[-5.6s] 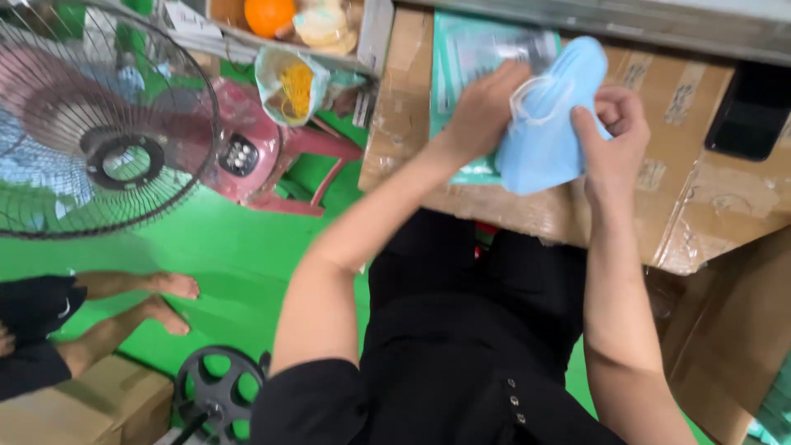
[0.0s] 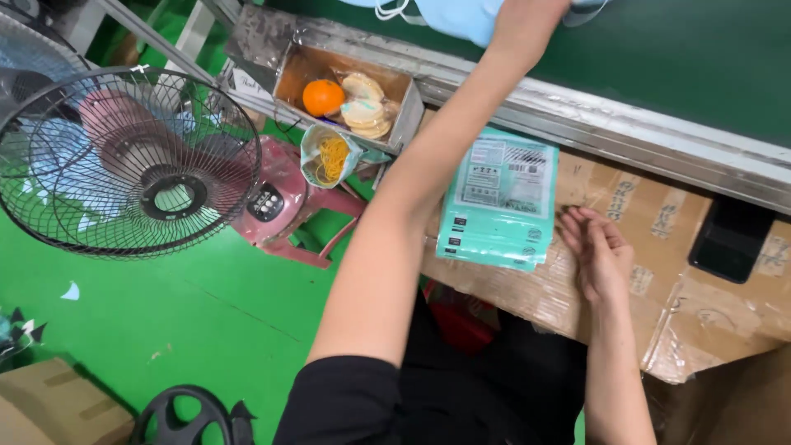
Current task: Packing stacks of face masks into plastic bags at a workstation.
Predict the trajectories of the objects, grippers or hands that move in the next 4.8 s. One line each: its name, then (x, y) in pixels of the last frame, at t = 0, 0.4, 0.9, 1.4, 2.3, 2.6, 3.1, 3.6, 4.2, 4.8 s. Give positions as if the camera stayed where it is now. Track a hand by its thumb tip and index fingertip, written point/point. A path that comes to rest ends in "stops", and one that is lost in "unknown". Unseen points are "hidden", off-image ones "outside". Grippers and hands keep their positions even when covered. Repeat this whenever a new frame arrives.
stack of blue face masks: hidden (445, 49) (412, 127) (621, 220) (659, 299) (641, 320) (674, 287) (550, 242) (579, 229) (502, 241)
teal printed plastic bag: (503, 188) (503, 188) (503, 188) (503, 188) (503, 188) (503, 188) (503, 188) (509, 183) (568, 178) (474, 232)
right hand: (599, 220)/(585, 212) (576, 137)/(581, 113) (586, 63)/(589, 58) (611, 257)/(666, 235) (615, 326)/(724, 283) (606, 333)/(700, 287) (683, 311)/(708, 297) (570, 242)/(583, 225) (590, 226)/(601, 220) (509, 292)/(501, 268)

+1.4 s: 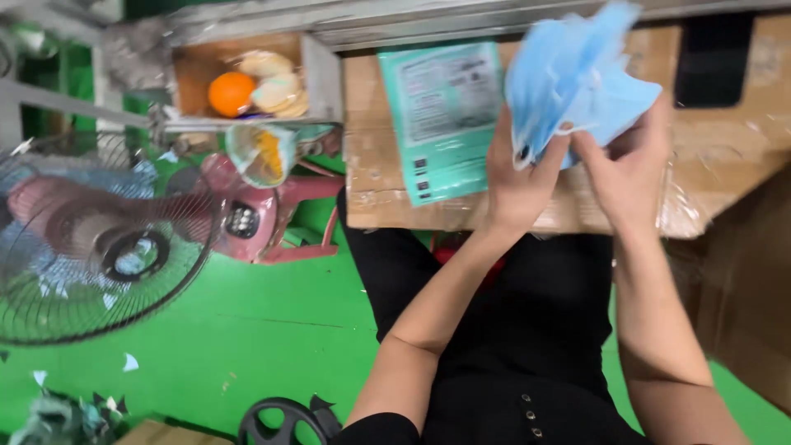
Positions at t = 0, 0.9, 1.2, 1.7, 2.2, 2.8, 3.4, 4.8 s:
stack of blue face masks: (575, 87) (650, 152) (636, 182) (659, 134) (513, 140) (532, 115) (461, 162) hidden
teal printed plastic bag: (445, 114) (445, 114) (445, 114) (445, 114) (447, 94) (497, 62) (430, 163) hidden
left hand: (557, 133)/(530, 101) (620, 205)/(596, 108) (616, 206)/(596, 112) (540, 169)/(545, 132) (474, 134)/(477, 122) (486, 154)/(466, 141) (471, 206)/(468, 195) unknown
right hand: (578, 132)/(629, 82) (606, 201)/(709, 110) (601, 211)/(685, 125) (675, 156)/(697, 132) (535, 131)/(542, 107) (544, 107)/(554, 95) (488, 208)/(474, 187) unknown

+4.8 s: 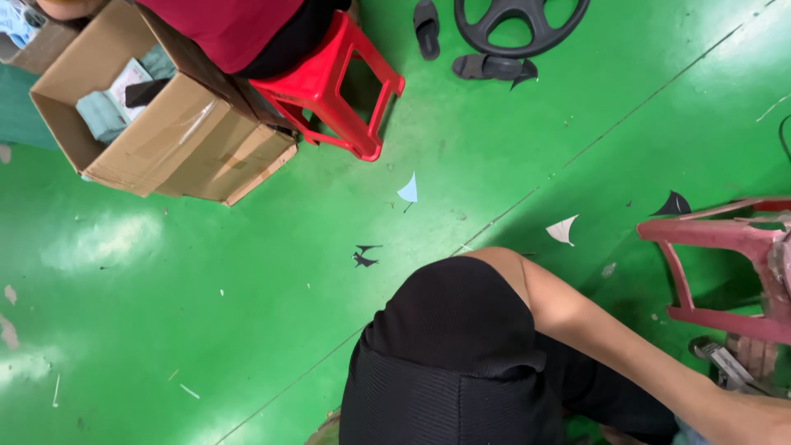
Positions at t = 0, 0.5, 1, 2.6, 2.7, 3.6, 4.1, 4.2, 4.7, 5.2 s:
teal printed plastic bag: hidden (719, 406) outside outside hidden hidden hidden hidden hidden hidden

